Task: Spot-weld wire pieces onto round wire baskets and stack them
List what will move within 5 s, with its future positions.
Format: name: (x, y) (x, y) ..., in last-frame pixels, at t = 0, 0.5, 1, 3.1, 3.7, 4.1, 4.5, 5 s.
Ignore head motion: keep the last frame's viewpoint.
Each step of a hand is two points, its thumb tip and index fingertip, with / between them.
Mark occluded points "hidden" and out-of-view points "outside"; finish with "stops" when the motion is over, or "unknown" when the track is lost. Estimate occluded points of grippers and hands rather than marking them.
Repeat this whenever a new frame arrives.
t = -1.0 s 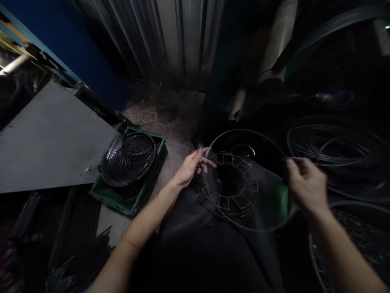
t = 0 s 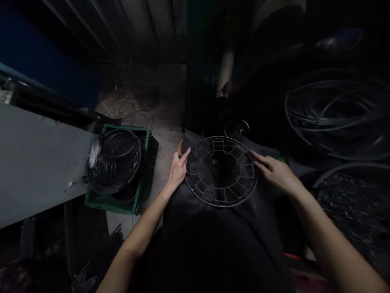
round wire basket frame: (221, 170) (225, 171) (223, 168) (222, 181) (222, 181) (222, 181) (222, 181) (224, 176)
large wire ring: (221, 172) (225, 171) (223, 168) (222, 182) (222, 182) (222, 182) (222, 182) (224, 177)
round wire grate with parallel bars: hidden hidden hidden (77, 167) (102, 171) (250, 185) (226, 188) (224, 175)
left hand: (187, 159)/(190, 150) (188, 159)/(189, 151) (188, 161)/(190, 152) (23, 159)/(36, 163) (83, 170)/(89, 171) (224, 222)/(233, 219) (196, 160)/(200, 148) (203, 152)/(206, 145)
right hand: (254, 162)/(249, 152) (260, 178)/(256, 162) (242, 199)/(261, 173) unknown

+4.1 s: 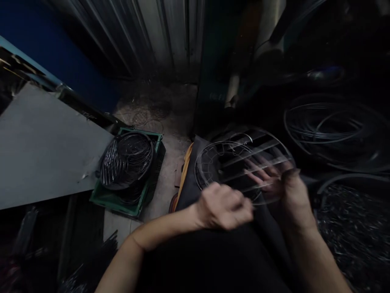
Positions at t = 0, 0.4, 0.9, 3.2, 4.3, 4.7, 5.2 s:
round wire basket frame: (229, 173) (229, 173) (230, 171) (244, 154) stops
large wire ring: (229, 173) (229, 173) (230, 172) (246, 152) (243, 153) stops
round wire grate with parallel bars: (255, 167) (234, 175) (231, 170) (246, 152) (241, 160) stops
small bent wire piece: hidden hidden hidden hidden hidden (272, 166) (252, 156)
left hand: (233, 200)/(240, 199) (208, 150)/(212, 141) (212, 148)/(215, 143) (232, 151)/(237, 126) (229, 160)/(236, 133) (237, 161)/(251, 138) (231, 156)/(248, 141)
right hand: (285, 168)/(269, 150) (265, 160)/(260, 153) (258, 157)/(253, 150) (366, 196)/(358, 199) unknown

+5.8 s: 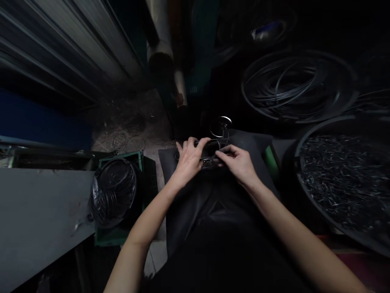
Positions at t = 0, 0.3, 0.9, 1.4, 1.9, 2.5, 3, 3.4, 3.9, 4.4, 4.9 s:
round wire basket frame: (206, 153) (204, 146) (187, 132) (182, 131) (184, 122) (184, 118) (183, 115) (184, 114) (182, 114) stops
large wire ring: (206, 151) (205, 141) (186, 127) (181, 127) (183, 118) (182, 114) (182, 111) (183, 110) (180, 110) stops
round wire grate with parallel bars: (206, 158) (203, 151) (188, 137) (183, 135) (184, 126) (184, 123) (184, 119) stops
small bent wire piece: (216, 151) (206, 143) (188, 127) (184, 125) (184, 121) (182, 116) (181, 115) stops
left hand: (198, 159)/(209, 140) (190, 158)/(196, 138) (178, 144)/(177, 122) (175, 142)/(176, 121) (174, 137)/(172, 120) (173, 133)/(173, 114) (173, 133)/(174, 114) (174, 130)/(173, 112) (173, 128)/(173, 112) (177, 129)/(167, 114) (175, 128)/(167, 116)
right hand: (215, 152)/(218, 153) (208, 150)/(207, 151) (188, 132)/(192, 134) (185, 130)/(189, 132) (185, 127)/(183, 128) (186, 123)/(184, 123) (185, 123)/(184, 121) stops

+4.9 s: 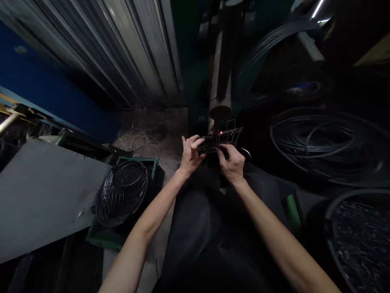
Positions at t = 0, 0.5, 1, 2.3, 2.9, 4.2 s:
round wire basket frame: (215, 141) (213, 144) (213, 145) (223, 202) (222, 196) (226, 195)
large wire ring: (215, 138) (213, 144) (213, 142) (223, 203) (222, 196) (226, 195)
round wire grate with parallel bars: (214, 146) (213, 152) (212, 148) (218, 204) (217, 199) (225, 195)
left hand: (204, 151)/(202, 140) (201, 156)/(186, 137) (198, 157)/(190, 146) (195, 176)/(197, 172) (192, 186)/(192, 179) (197, 179)/(199, 172)
right hand: (218, 148)/(217, 148) (296, 171)/(299, 165) (339, 209)/(337, 208) (244, 211)/(247, 213) (238, 203)/(239, 190) unknown

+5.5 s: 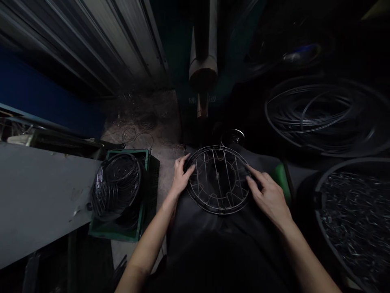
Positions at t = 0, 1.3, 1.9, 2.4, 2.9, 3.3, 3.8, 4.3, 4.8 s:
round wire basket frame: (218, 180) (224, 170) (221, 165) (217, 161) (221, 165) (222, 164) (215, 147) (206, 132) (205, 127)
large wire ring: (218, 180) (225, 163) (222, 162) (218, 159) (221, 162) (222, 161) (215, 145) (206, 129) (204, 125)
round wire grate with parallel bars: (218, 179) (224, 184) (221, 172) (215, 167) (219, 170) (221, 169) (214, 152) (206, 136) (204, 132)
small bent wire piece: hidden hidden hidden hidden hidden (255, 176) (217, 146) (206, 132) (204, 128)
left hand: (193, 166)/(191, 156) (194, 186)/(185, 153) (201, 173)/(208, 152) (204, 171)/(204, 150) (206, 168)/(218, 150) (205, 169)/(217, 152) (198, 156)/(209, 138) (190, 144)/(198, 127) (190, 140)/(195, 124)
right hand: (249, 176)/(246, 165) (262, 194)/(257, 187) (260, 184)/(262, 172) (319, 194)/(327, 205) (380, 203)/(373, 195) (255, 182)/(255, 181) (218, 152)/(219, 152) (209, 139)/(208, 138) (206, 136)/(205, 135)

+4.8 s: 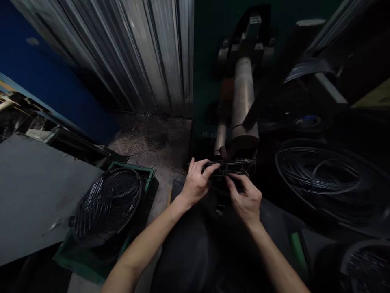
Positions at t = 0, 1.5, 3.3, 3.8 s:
round wire basket frame: (227, 169) (229, 210) (232, 212) (236, 212)
large wire ring: (227, 167) (229, 207) (233, 208) (237, 209)
round wire grate with parallel bars: (225, 173) (227, 217) (231, 218) (234, 219)
left hand: (208, 177)/(218, 164) (209, 209)/(225, 193) (210, 213)/(212, 186) (211, 210)/(219, 187)
right hand: (228, 179)/(226, 177) outside unknown

